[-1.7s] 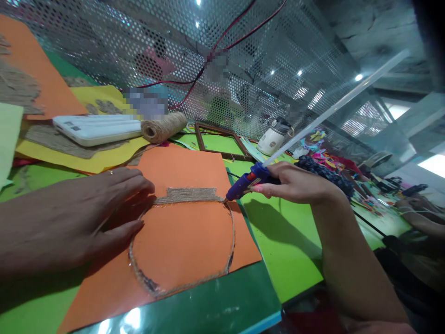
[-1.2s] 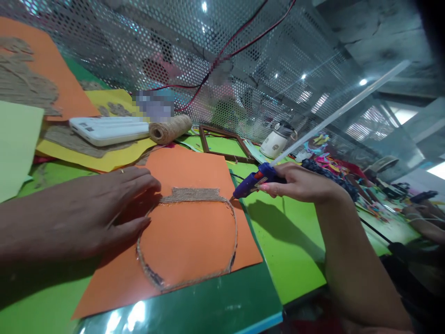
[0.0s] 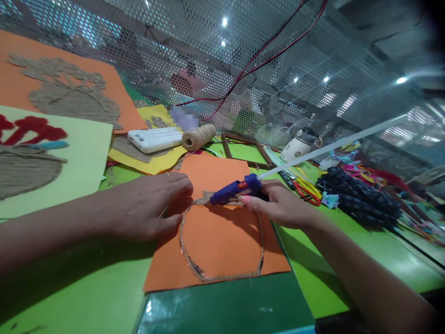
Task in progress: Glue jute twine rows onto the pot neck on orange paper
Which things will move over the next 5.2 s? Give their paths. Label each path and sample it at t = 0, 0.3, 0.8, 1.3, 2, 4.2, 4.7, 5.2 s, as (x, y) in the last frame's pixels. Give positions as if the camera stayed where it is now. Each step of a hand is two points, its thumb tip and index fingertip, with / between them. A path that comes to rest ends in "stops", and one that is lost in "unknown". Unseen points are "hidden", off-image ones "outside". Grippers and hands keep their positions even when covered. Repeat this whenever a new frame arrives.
blue hot glue gun: (238, 189) (238, 189) (262, 191) (225, 194) (244, 193) (281, 186) (304, 165) (284, 154)
right hand: (238, 199)/(244, 209) (239, 200)/(237, 205) (259, 198)/(266, 209) (228, 203)/(226, 210) (245, 203)/(246, 211) (281, 196)/(280, 200) (304, 173)/(306, 187) (272, 164)/(273, 156)

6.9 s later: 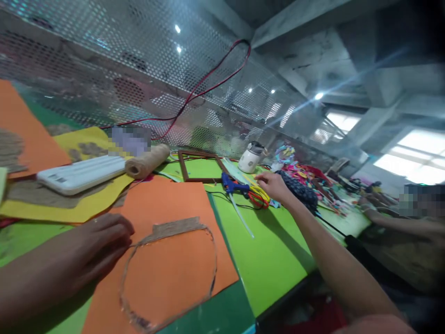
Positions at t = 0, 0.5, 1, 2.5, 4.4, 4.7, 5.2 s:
scissors with red and yellow handles: (256, 195) (255, 195) hidden (200, 236) (206, 233) (234, 223) (272, 218)
right hand: (251, 181)/(250, 180) (251, 196)/(251, 190) unknown

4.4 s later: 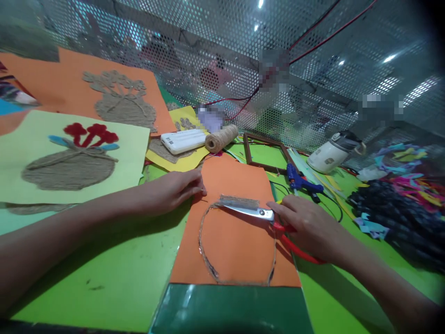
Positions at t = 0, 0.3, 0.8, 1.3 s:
scissors with red and yellow handles: (271, 218) (306, 221) (356, 236) (385, 250)
right hand: (278, 217)/(268, 211) (315, 228)/(296, 208) (356, 239)/(354, 230) (274, 222)/(265, 203)

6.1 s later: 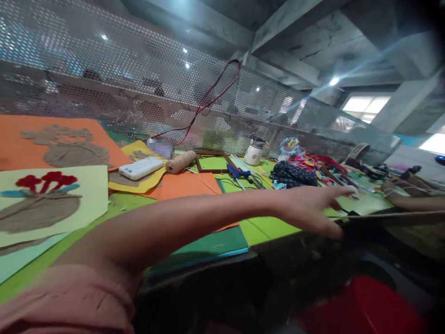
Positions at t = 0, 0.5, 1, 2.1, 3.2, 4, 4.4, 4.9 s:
jute twine strand: hidden (276, 105) (177, 202) (205, 199) (208, 201) stops

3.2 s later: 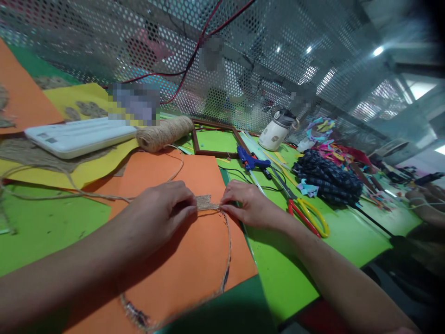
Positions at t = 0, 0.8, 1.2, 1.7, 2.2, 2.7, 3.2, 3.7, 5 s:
left hand: (193, 205)/(189, 217) (195, 208)/(189, 224) (194, 209)/(190, 222) (191, 210)/(185, 225) (192, 210)/(186, 225) (192, 210)/(186, 225) (189, 210)/(183, 226) (189, 208)/(182, 225) (189, 209)/(184, 222)
right hand: (219, 206)/(220, 213) (228, 203)/(224, 210) (222, 211)/(219, 215) (225, 212)/(223, 219) (227, 209)/(223, 217) (224, 214)/(220, 219) (225, 215)/(226, 225) (228, 207)/(221, 213) (225, 214)/(224, 223)

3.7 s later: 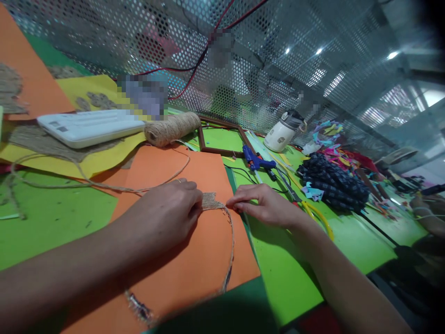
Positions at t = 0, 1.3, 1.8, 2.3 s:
left hand: (194, 204)/(186, 221) (193, 205)/(188, 218) (195, 206)/(190, 215) (195, 202)/(192, 208)
right hand: (233, 206)/(225, 211) (229, 213)/(227, 221) (228, 209)/(220, 214) (228, 214)/(224, 219)

